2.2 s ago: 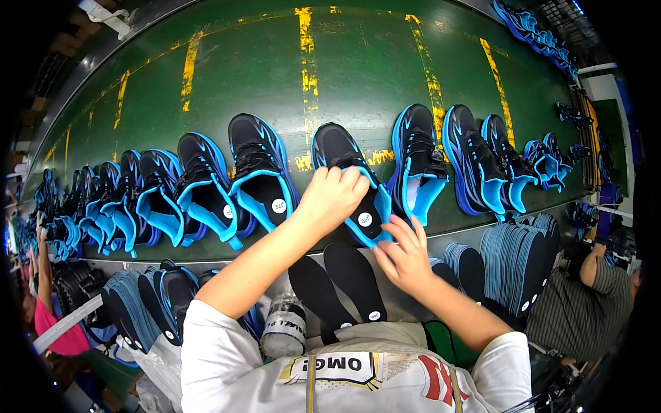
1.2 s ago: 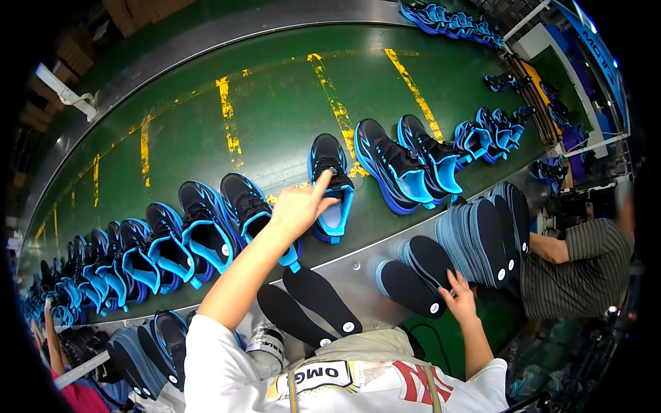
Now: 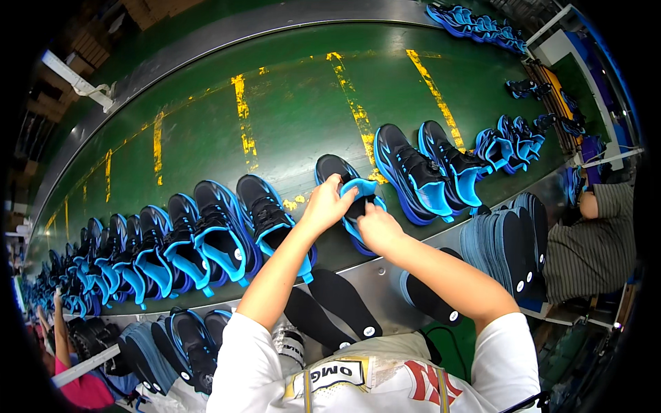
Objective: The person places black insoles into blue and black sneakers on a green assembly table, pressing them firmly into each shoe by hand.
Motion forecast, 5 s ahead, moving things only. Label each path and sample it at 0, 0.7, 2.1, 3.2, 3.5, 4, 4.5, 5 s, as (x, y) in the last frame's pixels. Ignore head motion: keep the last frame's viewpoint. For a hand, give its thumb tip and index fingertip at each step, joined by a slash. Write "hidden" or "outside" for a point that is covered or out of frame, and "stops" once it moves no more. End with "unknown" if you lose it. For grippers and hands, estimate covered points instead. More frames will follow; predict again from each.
black and blue sneaker: (349, 199) (351, 204) (311, 196) stops
black insole: (357, 210) hidden (320, 210) stops
black insole: (315, 320) (315, 320) (322, 309) (421, 178) (422, 183) (414, 175) (412, 185) (422, 206)
left hand: (356, 191)/(339, 190) (349, 188)/(332, 194) (408, 158)/(383, 136) (420, 148)/(404, 153) (424, 149)/(402, 147) (419, 151)/(407, 159) (415, 150)/(399, 153) (422, 162)/(406, 153)
right hand: (364, 230)/(366, 227) (367, 230)/(367, 226) (337, 338)/(342, 319) (434, 197)/(435, 196) (428, 207)/(434, 194) (415, 188)/(414, 186) (420, 202)/(418, 196) (396, 185)/(390, 180)

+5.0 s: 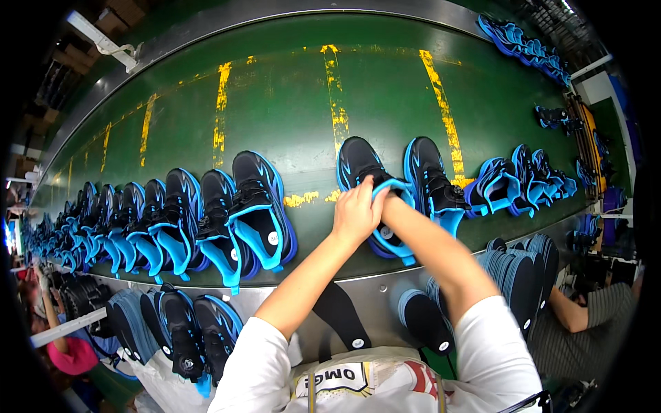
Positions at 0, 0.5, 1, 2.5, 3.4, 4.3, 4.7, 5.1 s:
black and blue sneaker: (373, 188) (373, 196) (354, 197) stops
black and blue sneaker: (435, 186) (435, 186) (435, 186) (412, 191) (411, 185) (415, 194) (421, 193) (421, 192)
black insole: (386, 233) (384, 223) (366, 214) (374, 216) stops
black insole: (340, 314) (340, 314) (340, 314) (479, 253) (430, 204) (422, 209) (428, 211) (434, 213)
left hand: (383, 192)/(368, 178) (379, 201)/(373, 191) (347, 190)/(340, 182) (432, 174)/(411, 170) (433, 173)/(417, 174) (442, 183)/(426, 189) (456, 198)/(443, 182) (447, 202)/(440, 182)
right hand: (362, 206)/(359, 198) (396, 258)/(401, 250) (382, 256)/(388, 244) (487, 253)/(483, 257) (433, 225)/(442, 208) (433, 224)/(431, 219) (415, 205)/(404, 198) (419, 213)/(413, 206)

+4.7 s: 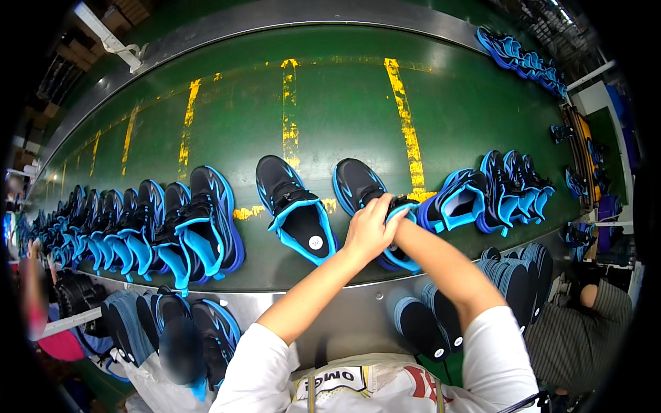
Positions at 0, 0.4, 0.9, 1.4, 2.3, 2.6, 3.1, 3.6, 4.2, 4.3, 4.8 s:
black and blue sneaker: (374, 206) (375, 206) (373, 210) (360, 209) (366, 206) stops
black and blue sneaker: (452, 201) (452, 201) (452, 201) (452, 201) (448, 204) (430, 215) (431, 213) (429, 212) (433, 214) (432, 213) (444, 218)
black insole: hidden hidden hidden (464, 303) (476, 311) (485, 249) (441, 226) (431, 222) (433, 228) (436, 231) (449, 245)
left hand: (403, 212)/(390, 196) (395, 216)/(386, 196) (380, 216)/(375, 209) (350, 185)/(345, 188) (456, 187)/(449, 172) (437, 188)/(414, 195) (442, 196)/(426, 193) (439, 198)/(423, 203) (439, 211)/(438, 200) (438, 214)/(435, 202) (434, 238)/(436, 234)
right hand: (368, 219)/(359, 212) (372, 227)/(368, 219) (400, 269)/(406, 257) (383, 273)/(385, 252) (460, 343)/(476, 324) (485, 274)/(488, 272) (433, 248)/(441, 236) (426, 235)/(425, 234) (436, 243)/(435, 240) (443, 254)/(445, 250) (449, 281)/(449, 271)

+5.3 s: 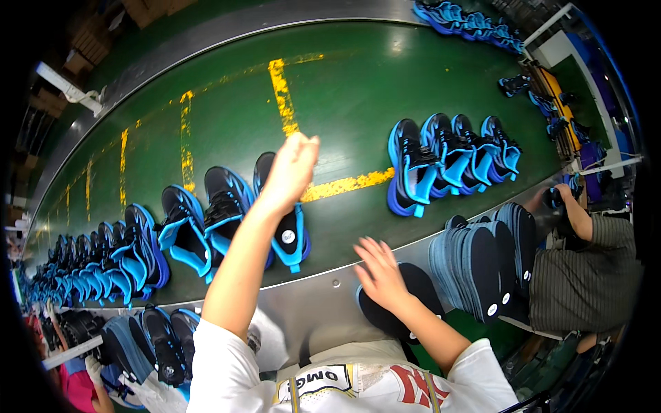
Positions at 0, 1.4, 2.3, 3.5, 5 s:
black and blue sneaker: (410, 167) (341, 199) (341, 199) (344, 215) (320, 201)
black insole: hidden (353, 209) (350, 210) (365, 235) (335, 215)
clear plastic bottle: (281, 340) (281, 340) (281, 340) (281, 340) (359, 301)
left hand: (320, 142)/(312, 156) (348, 187)/(330, 195) (342, 186)/(325, 198) (349, 237)/(342, 239) (373, 317)/(377, 305)
right hand: (358, 271)/(358, 249) (365, 227)/(370, 223) (361, 225)/(363, 218) (373, 270)/(376, 257) (427, 309)/(439, 286)

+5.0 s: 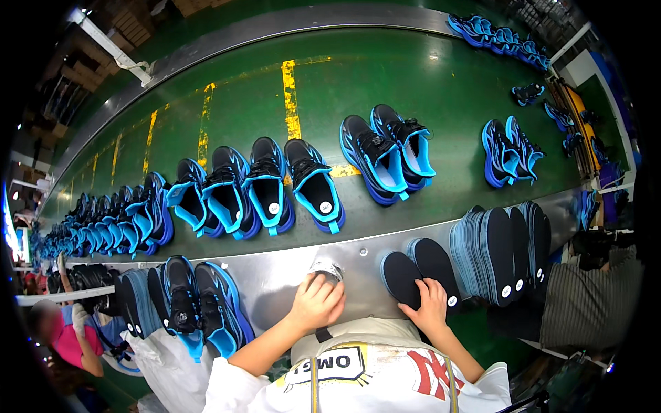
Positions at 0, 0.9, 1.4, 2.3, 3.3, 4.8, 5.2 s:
black insole: (436, 268) (436, 268) (436, 268) (456, 245) (385, 178) (385, 190) (382, 180)
clear plastic bottle: (325, 277) (338, 278) (340, 275) (361, 286) (380, 301) stops
left hand: (339, 297)/(342, 284) (336, 272)/(339, 254) (365, 285)/(359, 259) (384, 292)/(375, 270) (373, 142)/(367, 152) (372, 178)/(368, 167) (364, 161)/(357, 153)

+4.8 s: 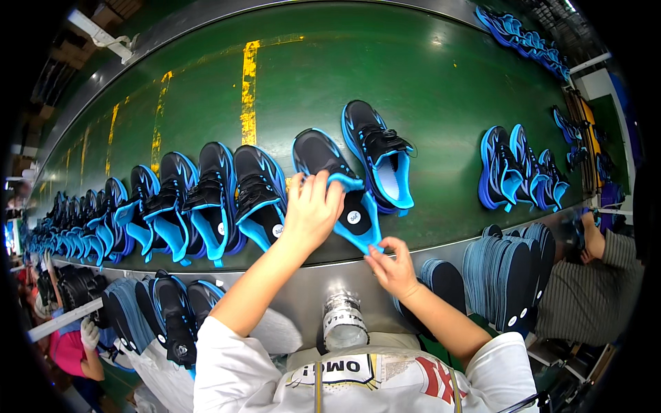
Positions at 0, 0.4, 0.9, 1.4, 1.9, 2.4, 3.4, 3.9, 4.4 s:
black and blue sneaker: (337, 189) (341, 186) (335, 174) stops
black and blue sneaker: (379, 156) (379, 156) (379, 156) (395, 180) (394, 182) (391, 179) (387, 175) (398, 178) (388, 186)
black insole: (354, 214) (351, 203) (371, 218) (371, 218) (371, 218) hidden hidden hidden hidden
black insole: (446, 284) (446, 284) (459, 271) (413, 213) (397, 189) (391, 185) (399, 195) (403, 201) (391, 199)
left hand: (339, 198)/(333, 187) (333, 169)/(325, 158) (348, 140)/(347, 100) (400, 150)/(377, 152) (399, 155)/(376, 164) (395, 161)/(376, 170) (401, 175)/(391, 160) (398, 174)/(399, 161) (376, 180)/(372, 173)
right hand: (369, 260)/(371, 249) (407, 265)/(414, 242) (465, 304)/(474, 289) (422, 214)/(422, 216) (409, 221)/(415, 212) (396, 204)/(398, 203) (369, 195)/(367, 189) (405, 232)/(408, 221) (471, 213)/(485, 195)

